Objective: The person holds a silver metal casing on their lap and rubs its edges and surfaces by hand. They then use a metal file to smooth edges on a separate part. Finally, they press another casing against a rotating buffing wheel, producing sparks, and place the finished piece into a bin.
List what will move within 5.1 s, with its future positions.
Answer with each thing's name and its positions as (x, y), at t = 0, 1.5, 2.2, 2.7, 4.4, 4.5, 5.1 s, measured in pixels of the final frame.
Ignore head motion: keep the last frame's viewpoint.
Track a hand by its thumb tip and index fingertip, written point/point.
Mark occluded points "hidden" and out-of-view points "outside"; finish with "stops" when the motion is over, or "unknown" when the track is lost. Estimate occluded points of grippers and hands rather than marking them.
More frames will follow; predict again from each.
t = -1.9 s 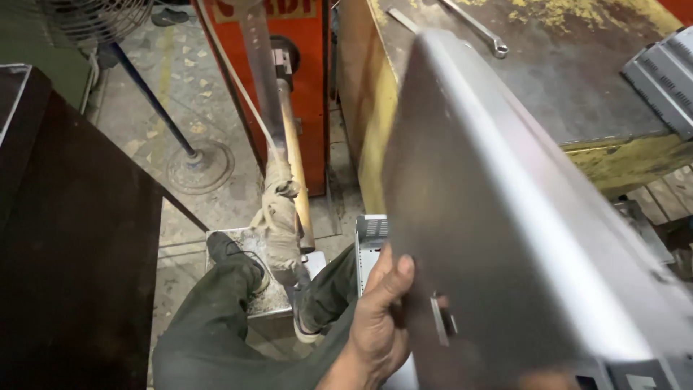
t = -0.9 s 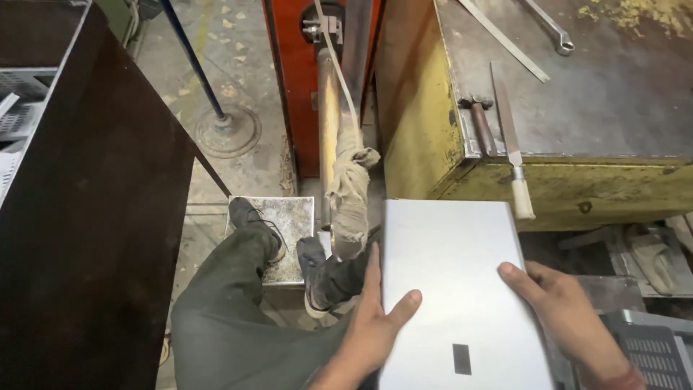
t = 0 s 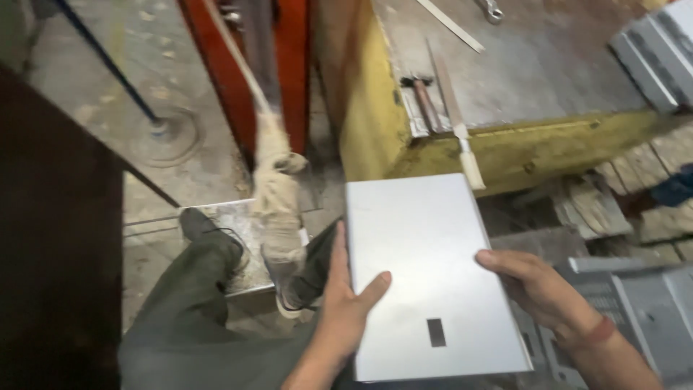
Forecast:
silver metal casing cover: (428, 276) (427, 282) (452, 289) outside outside (444, 387) (432, 375)
gray vented metal chassis: hidden hidden (397, 242) (427, 324) (410, 336) (430, 326) (388, 311)
left hand: (385, 280)/(340, 224) (397, 288)/(351, 226) outside/(349, 338) (297, 356)/(322, 307) outside/(322, 359) outside/(361, 338) (487, 331)/(507, 290)
right hand: (487, 259)/(470, 264) (507, 260)/(491, 242) (521, 350)/(485, 206) outside/(372, 382) (575, 350)/(577, 312) (549, 386)/(575, 351) (553, 388)/(558, 379)

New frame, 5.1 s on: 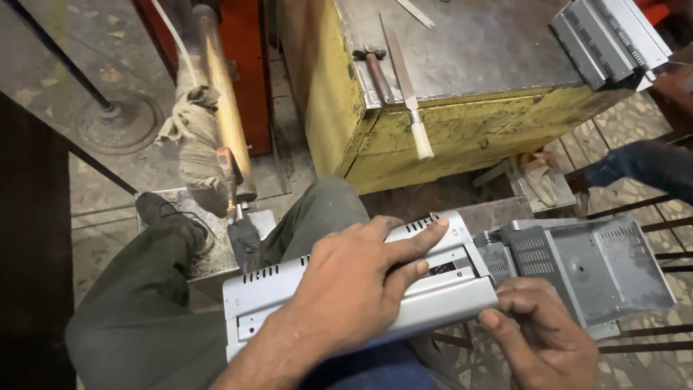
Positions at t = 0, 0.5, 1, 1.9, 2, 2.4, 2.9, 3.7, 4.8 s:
silver metal casing cover: (379, 316) (376, 320) (363, 324) (353, 347) (353, 346) (341, 350) (339, 342) (344, 343) (393, 326)
gray vented metal chassis: (341, 265) (348, 268) (344, 270) (347, 304) (347, 300) (333, 305) (331, 296) (333, 297) (380, 286)
left hand: (421, 265)/(441, 230) (416, 270)/(445, 244) (410, 284)/(439, 251) outside/(386, 247) (292, 373)/(274, 275) (263, 376)/(203, 280) (273, 362)/(209, 280) (264, 367)/(211, 285) outside/(257, 296)
right hand: (488, 322)/(492, 313) (486, 335)/(495, 330) (479, 336)/(487, 335) (434, 380)/(448, 255) (432, 384)/(445, 261) (422, 385)/(438, 242) (414, 361)/(440, 236) (416, 365)/(437, 244) (468, 325)/(459, 228)

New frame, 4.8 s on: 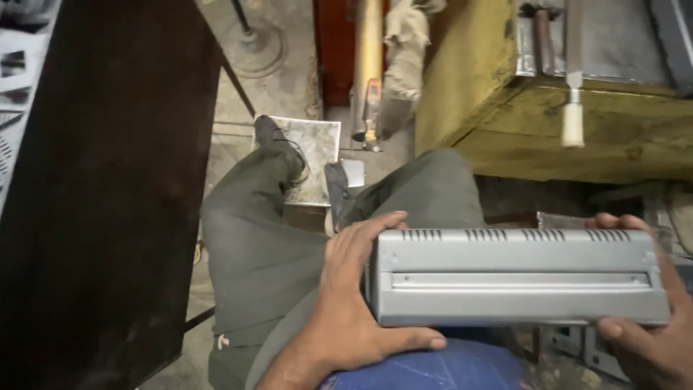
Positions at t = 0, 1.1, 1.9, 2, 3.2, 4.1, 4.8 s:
silver metal casing cover: (522, 295) (538, 289) (519, 282) (517, 282) (513, 278) (512, 282) (514, 284)
gray vented metal chassis: (518, 251) (535, 245) (513, 239) (511, 239) (508, 235) (509, 239) (509, 241)
left hand: (438, 345)/(401, 218) (431, 351)/(411, 215) (426, 328)/(363, 202) (427, 328)/(362, 201) (431, 312)/(360, 202) (437, 316)/(371, 205) (438, 331)/(382, 214)
right hand: (597, 325)/(621, 222) (625, 305)/(636, 209) (599, 309)/(620, 210) (595, 308)/(617, 211) (591, 312)/(619, 208) (589, 316)/(619, 213) (590, 316)/(616, 217)

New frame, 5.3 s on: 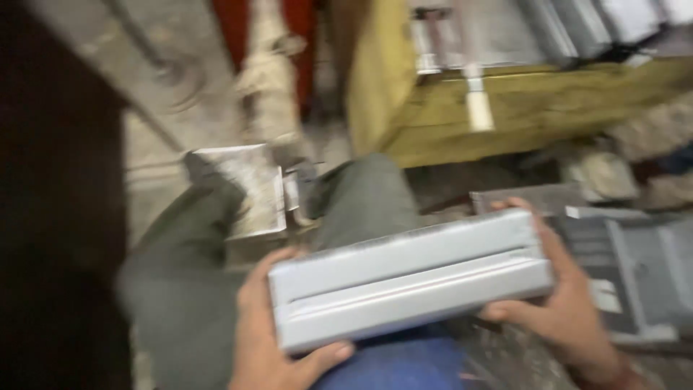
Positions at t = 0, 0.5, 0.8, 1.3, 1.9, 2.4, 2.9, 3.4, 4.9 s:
silver metal casing cover: (414, 295) (396, 301) (395, 307) (409, 314) (402, 293) (443, 262) (428, 275) (401, 292) (412, 295)
gray vented metal chassis: (403, 255) (385, 257) (384, 264) (401, 267) (400, 252) (438, 178) (415, 229) (387, 251) (397, 254)
left hand: (349, 348)/(289, 255) (290, 315)/(272, 261) (253, 275)/(263, 271) (354, 355)/(322, 261) (415, 334)/(399, 238) (343, 288)/(325, 231) (247, 340)/(246, 338) (317, 375)/(246, 247) (333, 344)/(264, 254)
right hand: (485, 319)/(507, 207) (497, 323)/(517, 202) (497, 331)/(520, 209) (491, 335)/(520, 213) (481, 310)/(510, 213) (495, 309)/(485, 232) (458, 313)/(437, 204) (423, 323)/(397, 228) (417, 325)/(398, 225)

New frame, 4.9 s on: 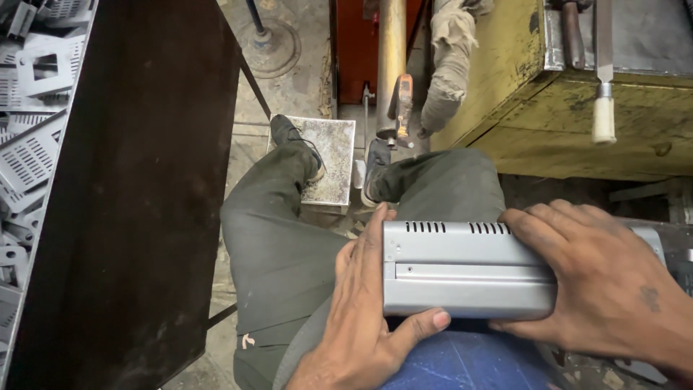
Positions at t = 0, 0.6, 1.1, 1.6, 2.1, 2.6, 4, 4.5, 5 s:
silver metal casing cover: (525, 289) (517, 283) (518, 281) (515, 292) (517, 289) (516, 294) (471, 292) (501, 284) (468, 281)
gray vented metal chassis: (514, 244) (505, 240) (506, 238) (504, 247) (506, 246) (508, 249) (467, 249) (496, 239) (461, 238)
left hand: (442, 314)/(381, 212) (440, 321)/(362, 207) (372, 327)/(341, 211) (338, 218)/(369, 166) (358, 221)/(372, 169) (381, 266)/(406, 219) (337, 250)/(350, 233) unknown
right hand: (506, 323)/(509, 216) (505, 324)/(507, 217) (504, 324)/(505, 217) (501, 326)/(503, 220) (499, 326)/(500, 219) (504, 325)/(506, 223) (628, 347)/(629, 211) (601, 328)/(650, 215) (636, 314)/(655, 316)

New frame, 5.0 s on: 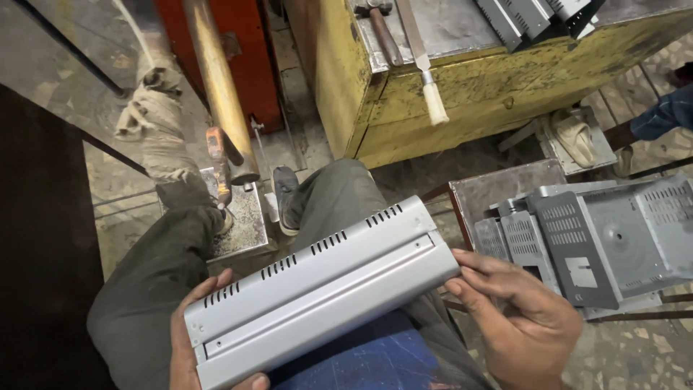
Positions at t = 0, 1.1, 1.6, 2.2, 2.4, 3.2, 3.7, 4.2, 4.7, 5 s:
silver metal casing cover: (327, 310) (335, 316) (345, 311) (361, 302) (361, 298) (307, 237) (306, 302) (311, 308) (210, 364) (282, 311)
gray vented metal chassis: (312, 271) (322, 277) (331, 272) (345, 264) (345, 260) (332, 322) (325, 359) (334, 366) outside (299, 352)
left hand: (268, 379)/(212, 283) (267, 374)/(220, 298) (287, 383)/(221, 293) (289, 384)/(222, 291) (289, 378)/(224, 286) (212, 262)/(208, 230) outside/(153, 298) outside/(142, 345) outside/(141, 388) outside/(153, 363)
right hand: (453, 291)/(465, 288) (415, 321)/(414, 200) (425, 314)/(417, 206) (445, 294)/(425, 196) (443, 294)/(423, 192) (366, 177)/(362, 169) (370, 227)/(368, 216) (374, 218)/(354, 203) unknown

